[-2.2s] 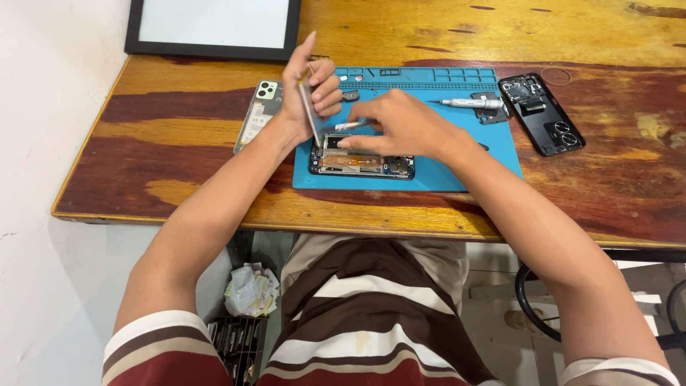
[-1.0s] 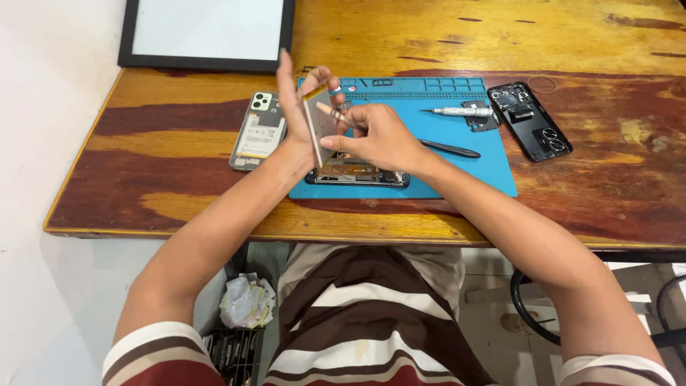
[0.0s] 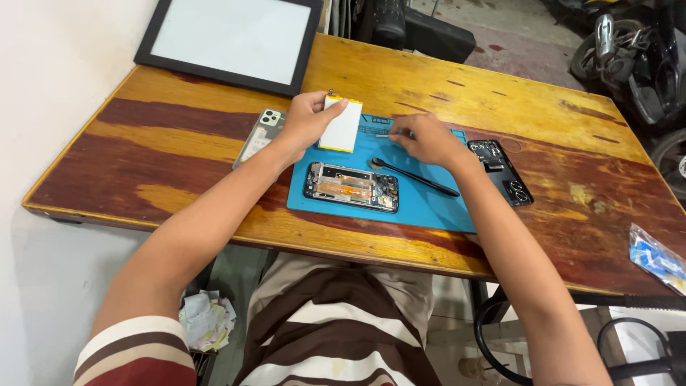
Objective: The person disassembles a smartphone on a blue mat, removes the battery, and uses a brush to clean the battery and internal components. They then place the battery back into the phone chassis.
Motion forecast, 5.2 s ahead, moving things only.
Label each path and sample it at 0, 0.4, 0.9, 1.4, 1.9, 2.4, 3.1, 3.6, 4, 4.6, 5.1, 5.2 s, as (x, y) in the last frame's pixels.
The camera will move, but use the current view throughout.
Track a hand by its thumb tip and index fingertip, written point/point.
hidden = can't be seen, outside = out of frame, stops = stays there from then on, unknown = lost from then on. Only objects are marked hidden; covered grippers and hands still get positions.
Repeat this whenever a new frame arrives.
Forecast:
white phone battery with yellow edges: (341, 124) (343, 130) (338, 138) (340, 143) (340, 145) (343, 146) (344, 146) (344, 146) (344, 144) (344, 145) (316, 123) (321, 130)
black cleaning brush: (414, 177) (414, 177) (396, 130) (383, 129) (381, 148) (373, 164) (368, 171) (375, 166) (376, 155) (373, 159) (405, 133) (401, 139)
left hand: (344, 103)/(345, 110) (349, 114)/(343, 111) (347, 99)/(352, 109) (323, 83)/(365, 121) (330, 87)/(363, 126) (337, 89)/(366, 129) (344, 89)/(366, 127) (341, 89)/(367, 126) (340, 89)/(369, 126) (338, 89)/(374, 129) (321, 75)/(328, 96) (340, 95)/(333, 96)
right hand: (394, 139)/(393, 135) (401, 166)/(406, 156) (400, 137)/(398, 131) (389, 146)/(376, 132) (387, 156)/(384, 148) (380, 171)/(399, 169) (377, 177)/(400, 173) (380, 173)/(399, 171) (384, 161)/(399, 159) (378, 159)/(398, 160) (413, 137)/(419, 137) (413, 143)/(415, 141)

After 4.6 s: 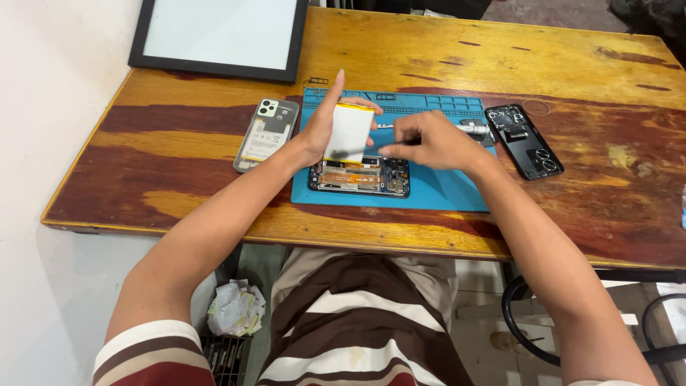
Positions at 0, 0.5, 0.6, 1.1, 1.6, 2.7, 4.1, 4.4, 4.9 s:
white phone battery with yellow edges: (348, 134) (318, 112) (322, 119) (373, 150) (391, 121) (360, 176) (355, 150) (347, 145) (350, 157)
black cleaning brush: (377, 149) (412, 117) (409, 124) hidden hidden (373, 131) stops
left hand: (338, 74)/(380, 114) (318, 60)/(328, 82) (340, 80)/(334, 81) (387, 138)/(383, 124) (334, 191)/(339, 153) (329, 162)/(328, 154) (341, 157)/(342, 147) (345, 146)/(341, 141) (338, 158)/(335, 151)
right hand: (385, 146)/(408, 145) (424, 120)/(430, 118) (424, 126)/(426, 123) (382, 159)/(385, 77) (400, 120)/(411, 105) (381, 181)/(368, 165) (361, 158)/(369, 151) (359, 153)/(360, 131) (335, 196)/(325, 182)

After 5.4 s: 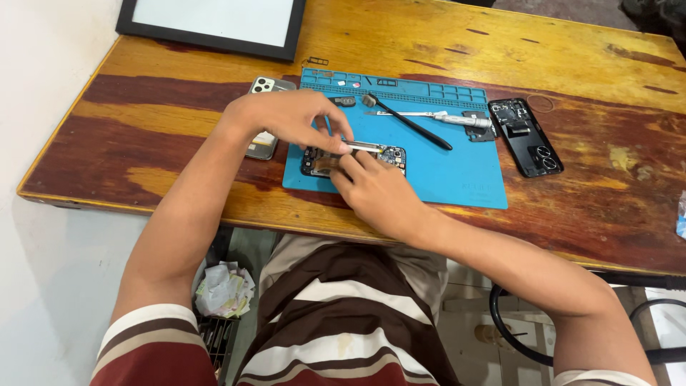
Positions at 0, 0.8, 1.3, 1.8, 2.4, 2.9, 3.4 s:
left hand: (344, 154)/(345, 144) (338, 170)/(350, 142) (337, 176)/(351, 141) (333, 181)/(351, 142) (319, 180)/(342, 137) (324, 177)/(347, 122) (325, 189)/(337, 167)
right hand: (349, 190)/(340, 173) (349, 202)/(342, 174) (338, 211)/(345, 193) (368, 202)/(374, 183) (379, 177)/(364, 151) (371, 168)/(364, 145) (371, 165)/(369, 142)

